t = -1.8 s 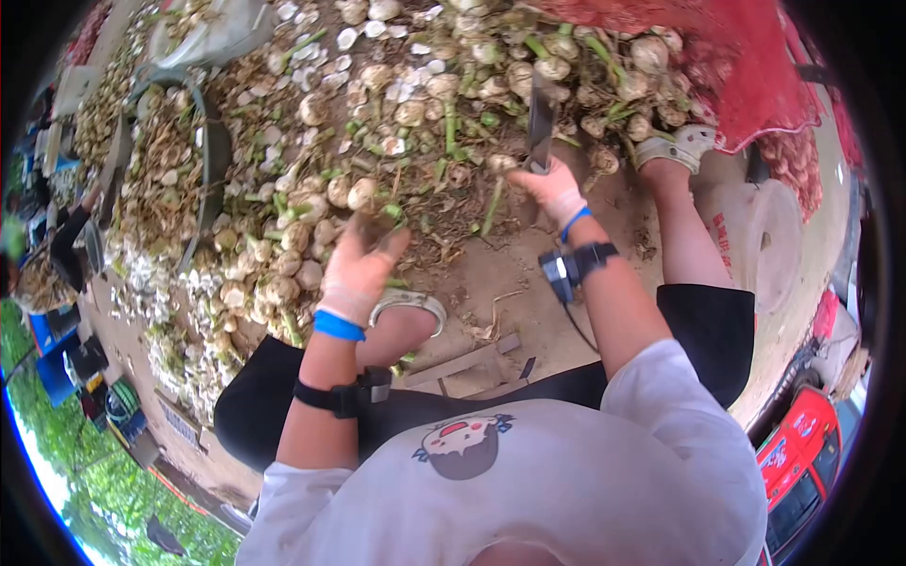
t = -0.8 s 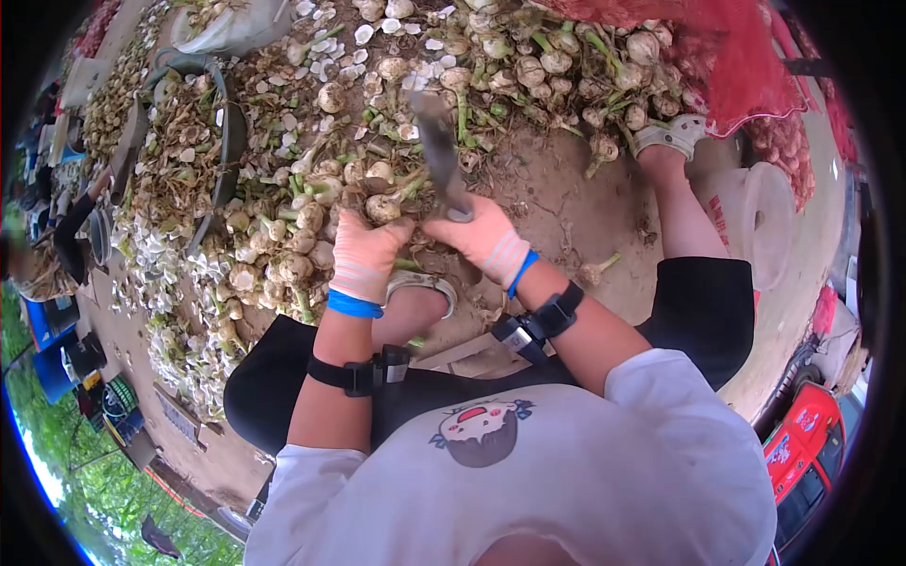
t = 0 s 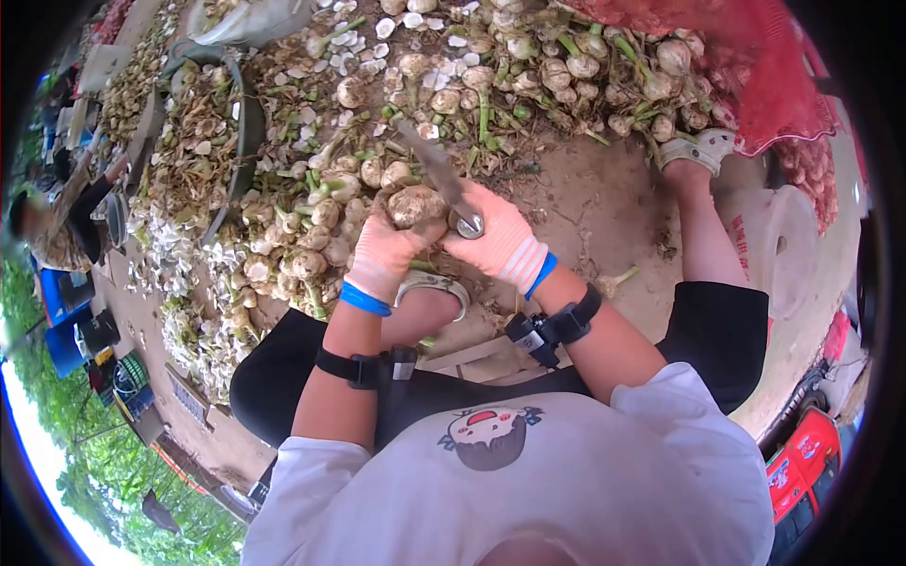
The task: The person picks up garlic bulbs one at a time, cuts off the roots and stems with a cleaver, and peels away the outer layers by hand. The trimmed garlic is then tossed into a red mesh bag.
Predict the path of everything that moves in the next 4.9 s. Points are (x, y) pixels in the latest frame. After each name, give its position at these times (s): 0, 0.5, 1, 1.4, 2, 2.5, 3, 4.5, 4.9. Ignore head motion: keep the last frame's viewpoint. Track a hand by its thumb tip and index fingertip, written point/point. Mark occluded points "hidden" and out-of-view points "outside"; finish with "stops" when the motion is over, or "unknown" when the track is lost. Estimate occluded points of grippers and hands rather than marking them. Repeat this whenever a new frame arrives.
metal cleaver: (432, 164) (499, 169) (452, 211) (579, 244) (474, 160) (458, 95) (472, 114) (576, 158) (479, 227)
garlic bulb: (416, 207) (413, 222) (352, 195) hidden hidden hidden hidden hidden hidden
garlic bulb: (606, 286) (606, 286) (606, 286) (547, 256) (439, 209) (237, 137) hidden hidden hidden
garlic bulb: hidden hidden hidden hidden hidden hidden hidden (446, 255) (368, 201)
left hand: (439, 224)/(419, 189) (393, 235)/(410, 195) (380, 224)/(350, 179) (431, 242)/(398, 180) (462, 244)/(432, 188) (215, 124)/(229, 120) (427, 148)/(407, 141) (500, 295)/(424, 204) (396, 228)/(351, 181)
right hand: (449, 238)/(450, 213) (498, 213)/(507, 194) (468, 262)/(474, 254) (596, 280)/(599, 276) (474, 234)/(482, 216) (482, 136)/(495, 130) (482, 146)/(494, 135) (553, 245)/(567, 224) (506, 248)/(512, 230)

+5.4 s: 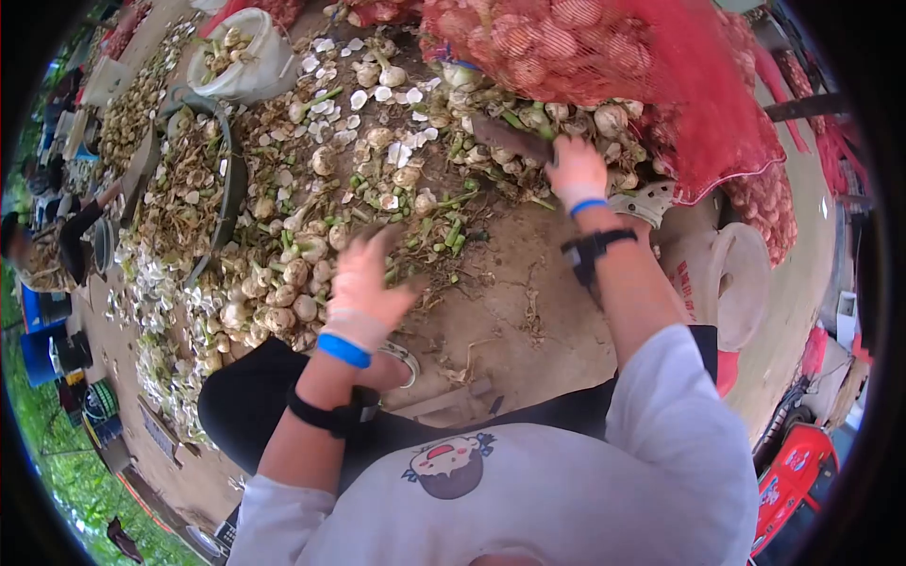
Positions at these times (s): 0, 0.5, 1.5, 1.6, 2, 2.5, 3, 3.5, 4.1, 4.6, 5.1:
metal cleaver: (510, 139) (492, 289) (486, 217) (486, 196) (484, 200) (438, 224) (493, 197) (374, 312) (411, 239) (408, 193) (358, 304)
garlic bulb: hidden (410, 296) (335, 286) hidden hidden hidden hidden hidden hidden hidden hidden
garlic bulb: hidden hidden hidden hidden hidden (382, 283) (181, 116) hidden hidden hidden hidden
garlic bulb: hidden hidden hidden hidden hidden hidden hidden (373, 292) (356, 278) hidden hidden
left hand: (413, 276)/(386, 222) (428, 305)/(414, 275) (360, 305)/(326, 263) (311, 311)/(270, 269) (384, 298)/(366, 263) (388, 282)/(383, 270) (196, 123)/(191, 111) (364, 298)/(371, 271) (369, 278)/(351, 254) (357, 275)/(315, 235) (363, 292)/(368, 263)
right hand: (549, 160)/(556, 154) (494, 313)/(500, 292) (497, 251)/(504, 240) (513, 229)/(519, 216) (524, 206)/(522, 196) (449, 260)/(455, 242) (524, 214)/(529, 206) (420, 313)/(420, 295) (397, 306)/(408, 295) (412, 209)/(425, 201) (408, 303)/(411, 287)

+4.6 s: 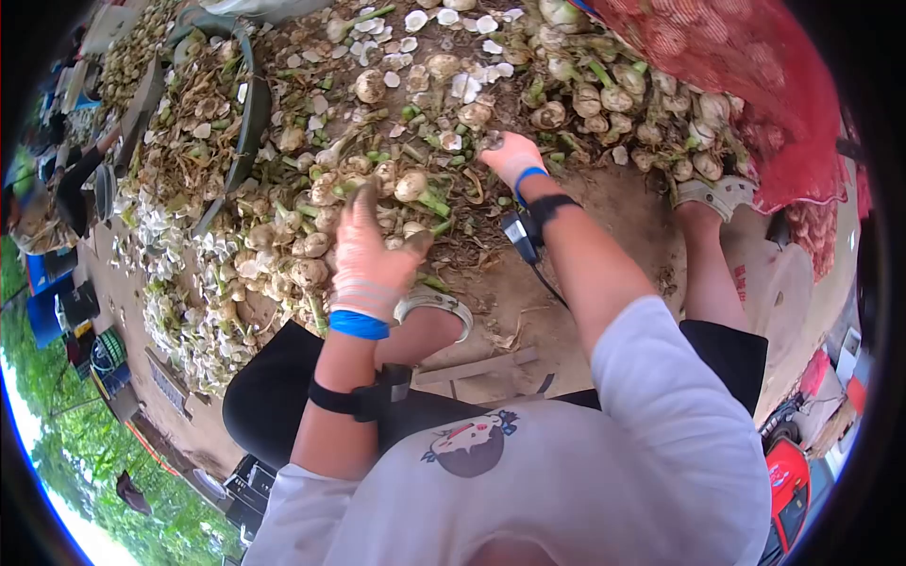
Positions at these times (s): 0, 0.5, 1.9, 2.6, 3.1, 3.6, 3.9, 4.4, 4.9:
metal cleaver: (477, 134) (431, 279) (482, 224) (482, 220) (451, 269) (534, 176) (504, 172) (520, 110) (568, 186)
garlic bulb: hidden (446, 257) (366, 232) hidden hidden hidden hidden hidden hidden
garlic bulb: hidden hidden hidden (440, 227) (456, 256) (435, 236) (342, 235) hidden hidden
garlic bulb: hidden hidden hidden hidden hidden hidden hidden (512, 203) (479, 283)
left hand: (423, 237)/(369, 181) (461, 282)/(464, 237) (385, 252)/(354, 202) (485, 250)/(435, 190) (433, 239)/(473, 226) (456, 254)/(436, 208) (378, 254)/(330, 200) (477, 238)/(420, 185) (493, 291)/(502, 248)
right hand: (482, 154)/(495, 146) (494, 283)/(501, 264) (500, 244)/(509, 228) (497, 256)/(510, 236) (513, 274)/(516, 257) (505, 262)/(508, 246) (530, 216)/(539, 206) (511, 179)/(516, 164) (521, 270)/(512, 260)

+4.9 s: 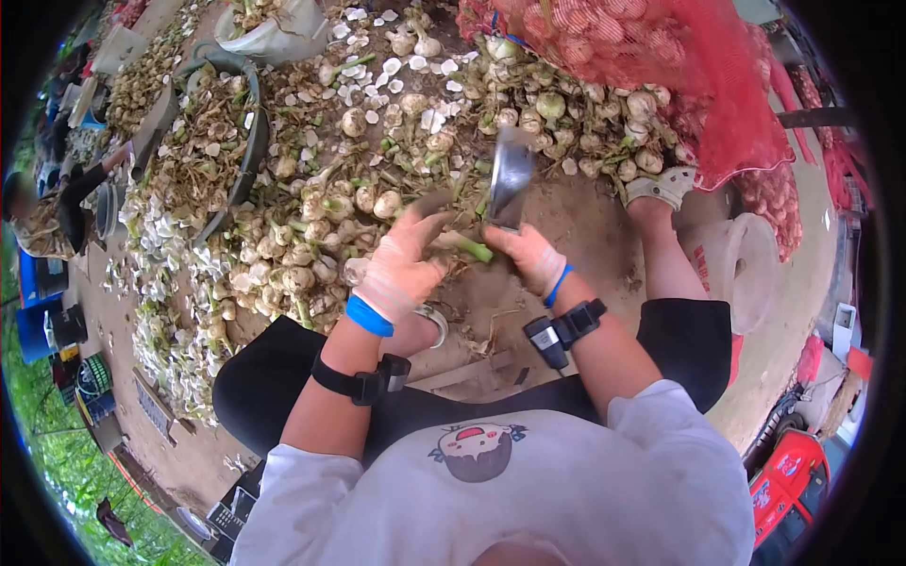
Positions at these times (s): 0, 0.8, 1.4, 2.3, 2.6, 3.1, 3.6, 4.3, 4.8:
metal cleaver: (510, 175) (430, 239) (503, 132) (400, 266) (408, 241) (454, 177) (503, 124) (497, 150) (417, 261)
garlic bulb: (439, 243) (422, 212) hidden hidden hidden hidden hidden hidden hidden
garlic bulb: hidden hidden hidden hidden hidden hidden hidden (436, 207) (422, 221)
left hand: (451, 250)/(455, 213) (457, 232)/(424, 188) (348, 255)/(302, 208) (411, 204)/(396, 176) (371, 194)/(407, 190) (437, 224)/(402, 181) (359, 253)/(323, 194) (462, 227)/(432, 183) (424, 232)/(432, 212)
right hand: (478, 246)/(472, 244) (470, 245)/(474, 229) (537, 160)/(544, 149) (462, 257)/(461, 240) (459, 248)/(459, 232) (444, 242)/(458, 235) (525, 155)/(534, 145) (464, 226)/(470, 219) (473, 263)/(474, 243)

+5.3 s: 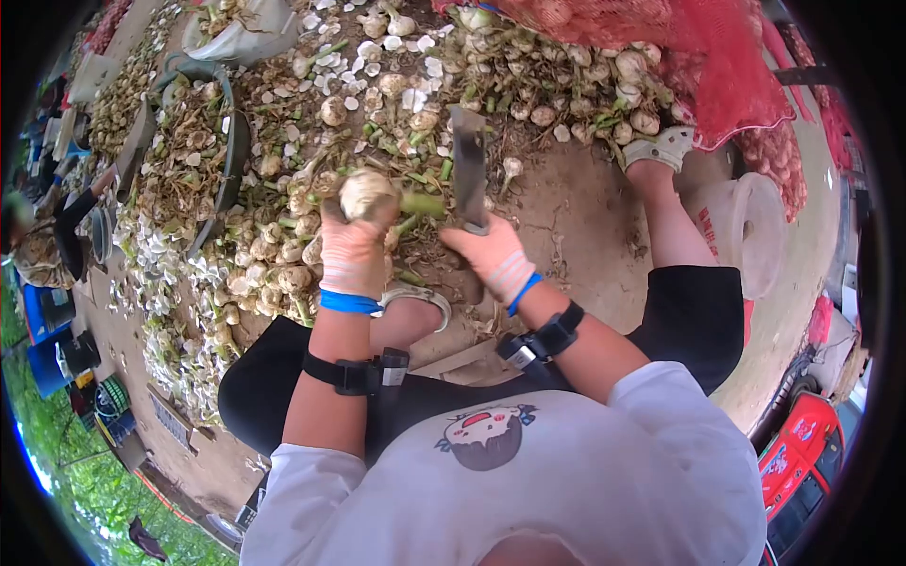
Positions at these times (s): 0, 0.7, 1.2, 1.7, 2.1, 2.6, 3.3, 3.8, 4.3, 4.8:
metal cleaver: (469, 163) (488, 113) (393, 245) (431, 188) (399, 172) (438, 151) (485, 169) (481, 157) (503, 105) (393, 257)
garlic bulb: hidden (469, 160) (392, 206) (378, 219) (372, 209) hidden hidden hidden hidden hidden
garlic bulb: hidden hidden hidden hidden hidden (420, 199) (403, 221) hidden hidden hidden
garlic bulb: hidden hidden hidden hidden hidden hidden hidden hidden (490, 155) (404, 211)
left hand: (380, 196)/(358, 174) (406, 205)/(376, 186) (370, 193)/(388, 176) (400, 219)/(381, 196) (397, 218)/(370, 181) (425, 217)/(399, 205) (422, 218)/(406, 190) (313, 238)/(280, 208) (426, 215)/(400, 163) (368, 192)/(398, 184)
right hand: (445, 233)/(452, 223) (466, 164)/(473, 154) (451, 240)/(452, 220) (467, 226)/(472, 211) (410, 237)/(417, 223) (429, 212)/(428, 197) (491, 213)/(502, 203) (504, 176)/(509, 169) (494, 158)/(499, 152) (451, 254)/(454, 234)

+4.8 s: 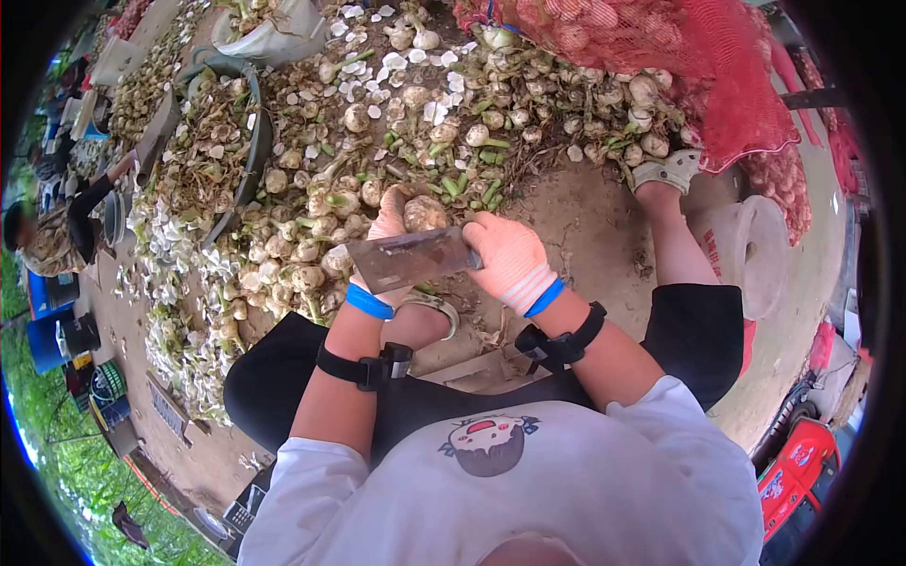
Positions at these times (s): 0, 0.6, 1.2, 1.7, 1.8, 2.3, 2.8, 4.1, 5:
metal cleaver: (411, 259) (469, 164) (587, 100) (473, 202) (420, 236) (509, 164) (405, 247) (536, 155) (450, 134)
garlic bulb: (425, 215) (405, 207) hidden hidden hidden hidden hidden hidden hidden
garlic bulb: hidden hidden hidden (432, 201) (426, 203) (413, 212) (260, 219) hidden hidden
garlic bulb: hidden hidden hidden (610, 203) (610, 203) (515, 221) (441, 238) (445, 217) hidden
left hand: (392, 195)/(421, 189) (437, 217)/(407, 184) (421, 202)/(387, 166) (445, 217)/(420, 177) (457, 235)/(432, 190) (448, 233)/(408, 180) (307, 214)/(249, 189) (460, 239)/(422, 176) (398, 213)/(357, 179)
right hand: (466, 260)/(470, 241) (450, 236)/(460, 228) (587, 137)/(601, 137) (468, 255)/(478, 239) (471, 253)/(480, 229) (503, 215)/(515, 208) (441, 269)/(445, 254) (484, 219)/(486, 221) (477, 156)/(483, 149)

